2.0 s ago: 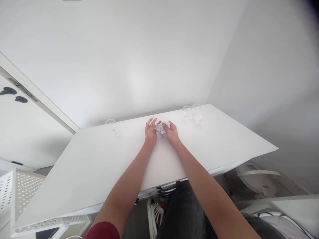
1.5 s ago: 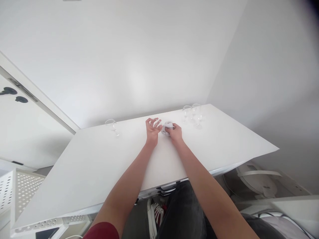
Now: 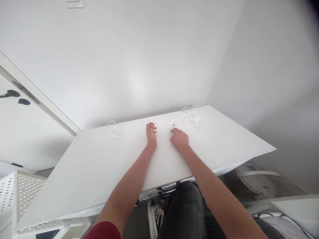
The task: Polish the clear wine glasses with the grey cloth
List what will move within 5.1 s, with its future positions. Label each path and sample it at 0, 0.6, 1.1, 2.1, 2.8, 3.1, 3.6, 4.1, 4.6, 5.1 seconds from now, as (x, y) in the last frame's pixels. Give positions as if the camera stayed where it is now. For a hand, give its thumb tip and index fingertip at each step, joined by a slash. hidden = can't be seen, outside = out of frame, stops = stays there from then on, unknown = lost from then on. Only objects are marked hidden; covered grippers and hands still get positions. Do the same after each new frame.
grey cloth: (173, 134) hidden hidden (125, 133) (153, 131) (163, 130) (168, 130) (169, 130) (169, 128) (161, 129)
clear wine glass: (173, 121) (190, 119) stops
clear wine glass: (114, 128) (114, 128) (114, 128) (114, 128) (144, 127) (155, 127) stops
left hand: (153, 124)/(154, 125) (155, 125)/(157, 128) (155, 125)/(158, 129) (148, 127)/(150, 130) (150, 125)/(151, 124) (152, 123)/(155, 121) (149, 123)/(153, 123) (149, 123)/(151, 125) (149, 123)/(151, 125) (152, 123)/(155, 125)
right hand: (175, 137)/(171, 133) (187, 137)/(187, 129) (187, 136)/(186, 129) (127, 135)/(119, 124) unknown

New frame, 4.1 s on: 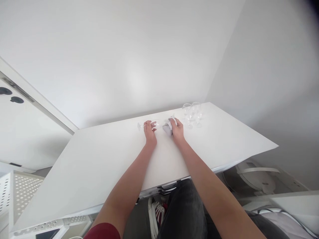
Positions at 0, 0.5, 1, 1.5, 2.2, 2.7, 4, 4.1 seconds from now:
grey cloth: (168, 127) (168, 125) (160, 127) (162, 125) (162, 123) (162, 123) (174, 120) (175, 121)
clear wine glass: (153, 125) (152, 126) (153, 125) (155, 123) (155, 121) (155, 121) (171, 125) (171, 125)
left hand: (148, 121)/(150, 122) (148, 121)/(150, 122) (151, 121)/(154, 123) (155, 121)/(157, 120) (155, 121)/(157, 118) (156, 121)/(158, 118) (173, 132)/(172, 131) (171, 130)/(171, 130)
right hand: (171, 120)/(171, 122) (168, 123)/(170, 122) (161, 128)/(162, 120) (164, 123)/(165, 116) (161, 126)/(163, 116) (162, 125)/(164, 115) (178, 118)/(180, 114) (180, 118)/(183, 114)

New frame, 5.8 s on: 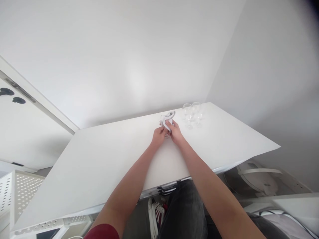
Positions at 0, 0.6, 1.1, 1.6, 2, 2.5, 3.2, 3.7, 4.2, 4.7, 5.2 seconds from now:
grey cloth: (167, 120) (166, 122) (160, 127) (169, 121) (169, 124) (172, 122) (163, 125) (164, 129) (158, 135) (159, 135) (172, 128)
clear wine glass: (165, 121) (162, 118) (154, 124) (151, 122) (157, 122) (157, 123) (156, 122) (156, 123) (154, 123) (157, 121) (179, 117)
left hand: (168, 127)/(168, 133) (162, 124)/(157, 131) (154, 121)/(156, 120) (151, 121)/(148, 116) (160, 124)/(154, 117) (162, 124)/(155, 117) (160, 123)/(155, 117) (150, 120)/(155, 117) (157, 122)/(152, 117) (160, 122)/(151, 115) (156, 122)/(152, 116)
right hand: (166, 121)/(165, 121) (164, 124)/(162, 125) (157, 130)/(158, 132) (165, 121)/(165, 122) (164, 125)/(165, 126) (167, 124)/(168, 124) (158, 130)/(158, 124) (163, 124)/(160, 130) (161, 137)/(157, 136) (162, 135)/(159, 135) (175, 133)/(175, 129)

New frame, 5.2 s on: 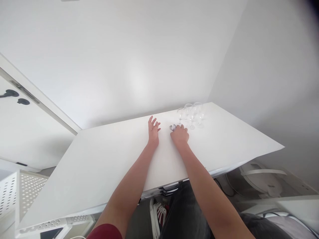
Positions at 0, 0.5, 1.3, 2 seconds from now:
grey cloth: (173, 128) (160, 136) (161, 136) (157, 140)
left hand: (157, 122)/(153, 117) (159, 125)/(154, 133) (159, 126)/(155, 133) (145, 133)/(148, 143)
right hand: (176, 133)/(176, 129) (161, 139)/(159, 136) (161, 139)/(159, 137) (159, 145)/(156, 136)

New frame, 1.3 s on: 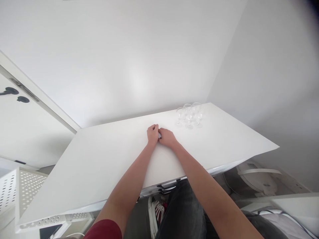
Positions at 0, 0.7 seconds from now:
left hand: (158, 126)/(154, 132) (144, 132)/(148, 141)
right hand: (160, 138)/(158, 136) (158, 144)/(155, 135)

